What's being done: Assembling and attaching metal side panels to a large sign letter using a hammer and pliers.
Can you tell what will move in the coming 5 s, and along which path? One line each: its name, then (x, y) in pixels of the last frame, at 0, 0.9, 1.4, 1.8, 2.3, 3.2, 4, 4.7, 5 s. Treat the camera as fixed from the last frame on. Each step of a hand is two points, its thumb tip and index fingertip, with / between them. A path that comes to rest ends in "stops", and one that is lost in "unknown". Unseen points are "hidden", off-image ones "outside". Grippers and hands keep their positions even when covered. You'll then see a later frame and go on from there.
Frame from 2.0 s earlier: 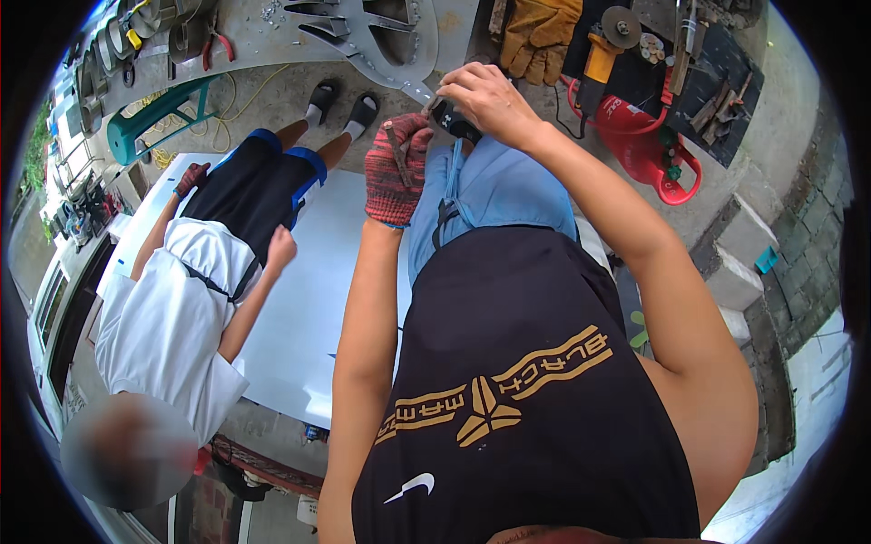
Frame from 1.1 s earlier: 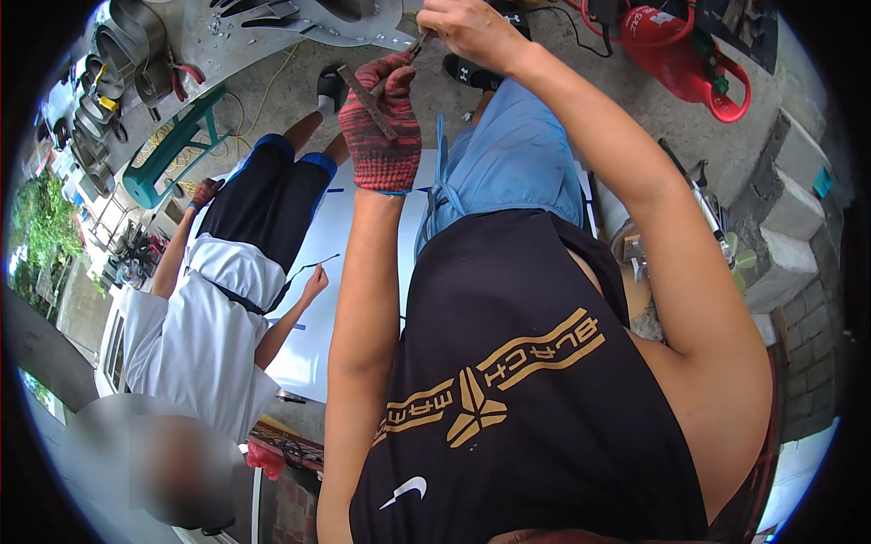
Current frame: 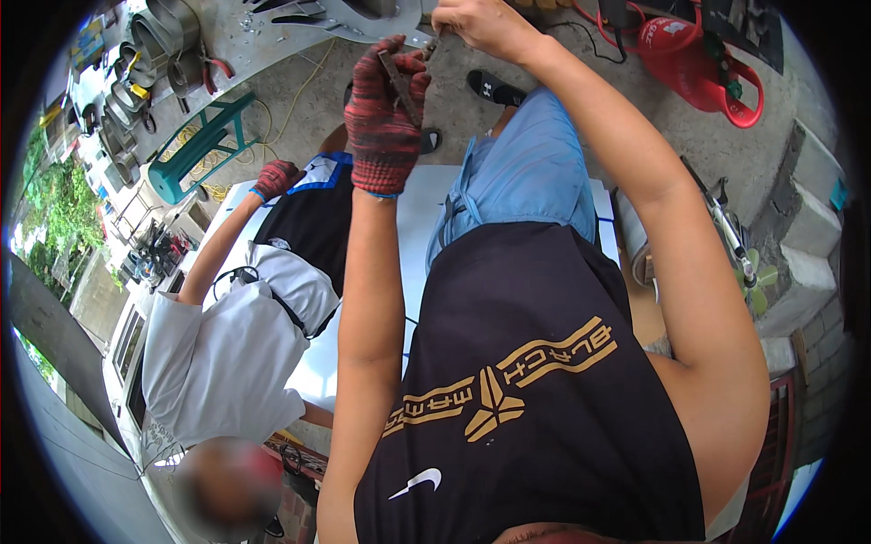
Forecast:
T-handled metal bending tool: (406, 76) (392, 35) (391, 13) (387, 10) (392, 4) outside outside outside outside
large curved sheet-metal sign letter: (357, 16) outside outside outside outside outside stops
left hand: (430, 82)/(400, 39) (409, 33)/(401, 23) (407, 8)/(400, 3) (387, 17)/(375, 7) (429, 15)/outside outside outside outside outside/(406, 3)
right hand: (452, 30)/(447, 27) outside outside outside outside outside outside outside outside

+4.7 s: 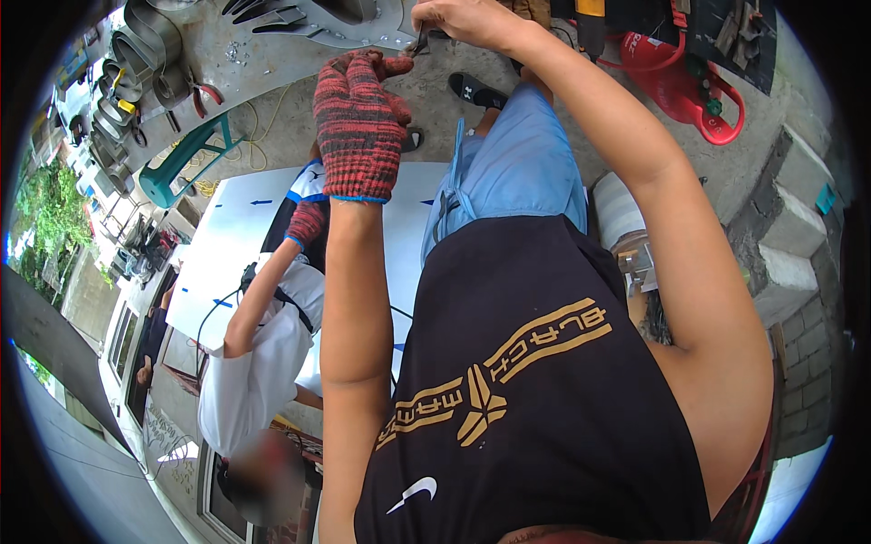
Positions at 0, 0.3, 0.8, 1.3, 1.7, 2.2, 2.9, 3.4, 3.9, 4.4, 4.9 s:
T-handled metal bending tool: (407, 53) (405, 59) (388, 65) (392, 64) (395, 63) (399, 63) (392, 64) (402, 62) (404, 56) (400, 62) (396, 60)
large curved sheet-metal sign letter: (338, 19) (340, 21) (346, 34) hidden hidden hidden (399, 56) (372, 52) (377, 51) (382, 50) (368, 46)
left hand: (363, 56)/(376, 55) (383, 66)/(394, 67) (361, 73)/(369, 65) (369, 26)/(383, 43) (364, 48)/(383, 51) (400, 50)/(396, 36) (373, 60)/(385, 64) (397, 74)/(397, 82) (369, 112)/(392, 75) (378, 112)/(394, 73) (390, 100)/(406, 66)
right hand: (431, 25)/(423, 22) (432, 26)/(423, 22) (438, 35)/(438, 26) (447, 22)/(444, 20) (442, 23)/(434, 20) (430, 67)/(449, 24) (410, 59)/(442, 16) stops

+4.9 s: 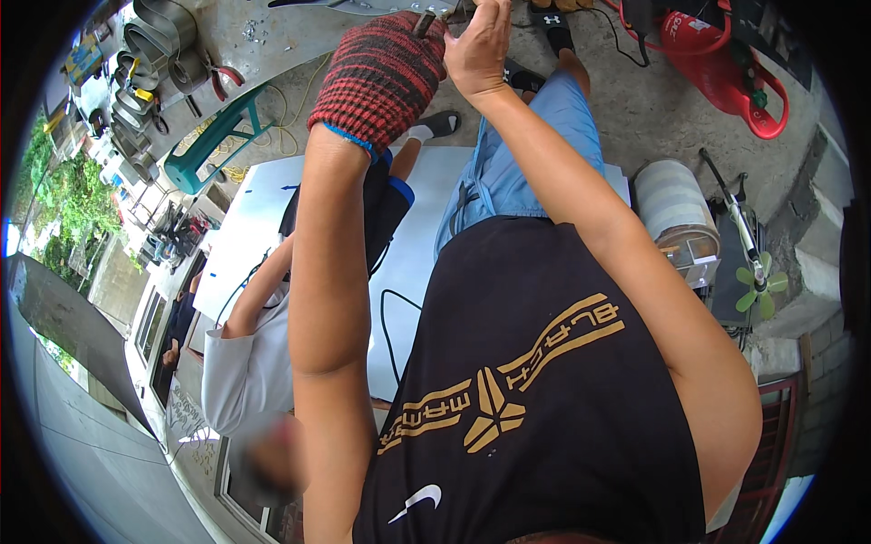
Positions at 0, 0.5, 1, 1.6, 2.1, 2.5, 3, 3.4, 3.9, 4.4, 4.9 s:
T-handled metal bending tool: (429, 23) (436, 29) (441, 30) (432, 29) (429, 24) (434, 29) (431, 27) (428, 26) (425, 24) (319, 194) (264, 186)
large curved sheet-metal sign letter: (395, 5) (399, 3) (396, 6) (384, 3) outside stops
left hand: (423, 67)/(441, 31) (440, 40)/(435, 38) (441, 53)/(435, 35) (443, 42)/(442, 36) (398, 82)/(418, 29) (418, 39)/(427, 30) (398, 61)/(402, 52) (415, 47)/(415, 39) (411, 38)/(410, 25) (327, 171)/(339, 154) (286, 199)/(295, 173)
right hand: (444, 27)/outside (447, 25)/outside (450, 30)/outside (445, 28)/(427, 6) (473, 20)/outside (448, 26)/outside (450, 20)/outside (451, 16)/(449, 1) (485, 22)/outside (625, 33)/(622, 17) (606, 35)/(600, 26)

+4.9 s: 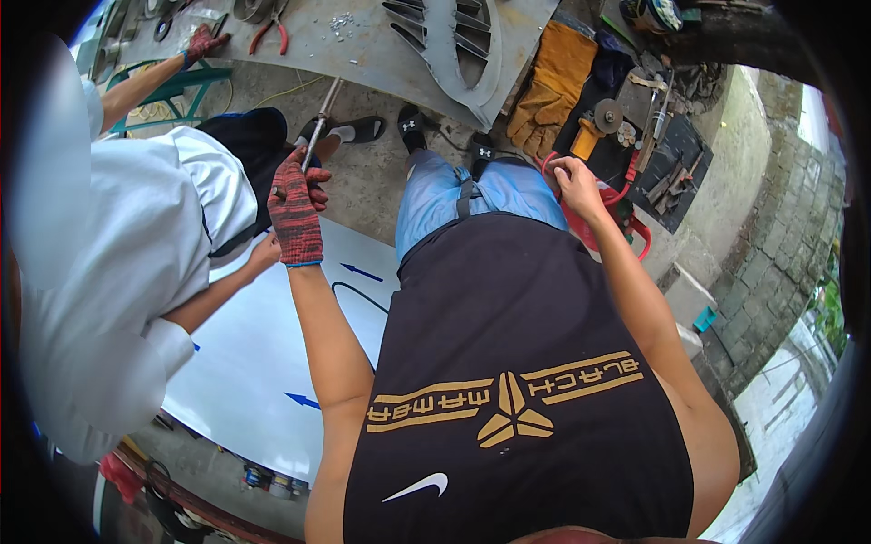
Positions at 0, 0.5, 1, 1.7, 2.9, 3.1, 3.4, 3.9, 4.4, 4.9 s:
T-handled metal bending tool: (320, 125) (288, 35) (302, 12) (306, 18) stops
red-handled pliers: (271, 30) (271, 30) (271, 30) (286, 24) (432, 54) (513, 147) (530, 209) (512, 198) (492, 174) (493, 153)
left hand: (294, 158)/(304, 145) (276, 60)/(285, 52) (301, 36)/(301, 38) (300, 31)/(286, 37) (413, 84)/(423, 84) (479, 171)/(489, 159) (498, 228)/(505, 223) (462, 104)/(479, 106) (474, 103)/(477, 104) (474, 106)/(479, 106)
right hand: (557, 169)/(553, 163) (530, 193)/(528, 190) (518, 225)/(518, 223) (515, 224)/(516, 220) (499, 136)/(494, 128) (502, 160)/(485, 139) (523, 206)/(514, 180) (502, 192)/(493, 195) (493, 160)/(474, 163) (497, 143)/(474, 160)

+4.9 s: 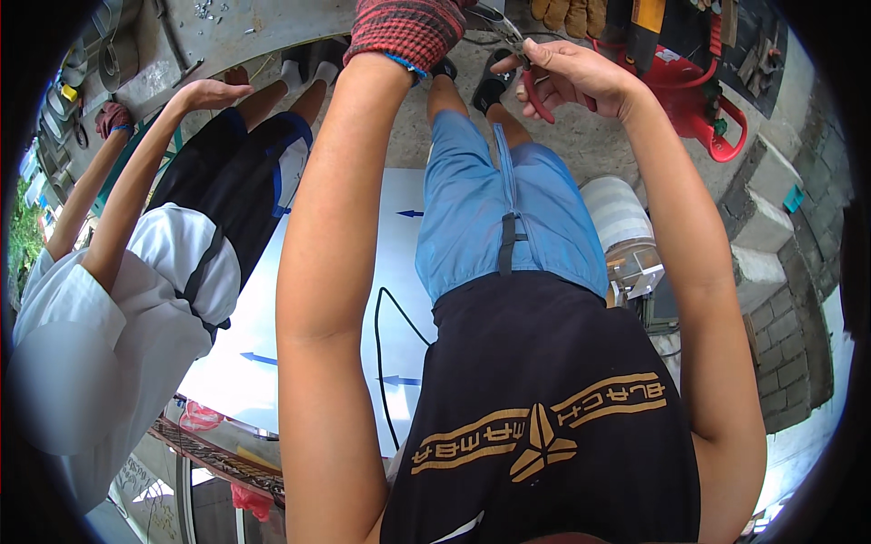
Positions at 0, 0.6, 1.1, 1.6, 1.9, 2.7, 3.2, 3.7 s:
red-handled pliers: (525, 60) (527, 42) (524, 42) (532, 49) (535, 53) (534, 56) (533, 48) (540, 71)
right hand: (526, 41)/(501, 72) (514, 40)/(541, 82) (512, 40)/(542, 80) (530, 43)/(532, 95) (525, 46)/(552, 95) (524, 48)/(525, 95) (514, 52)/(542, 93) (519, 68)/(516, 103)

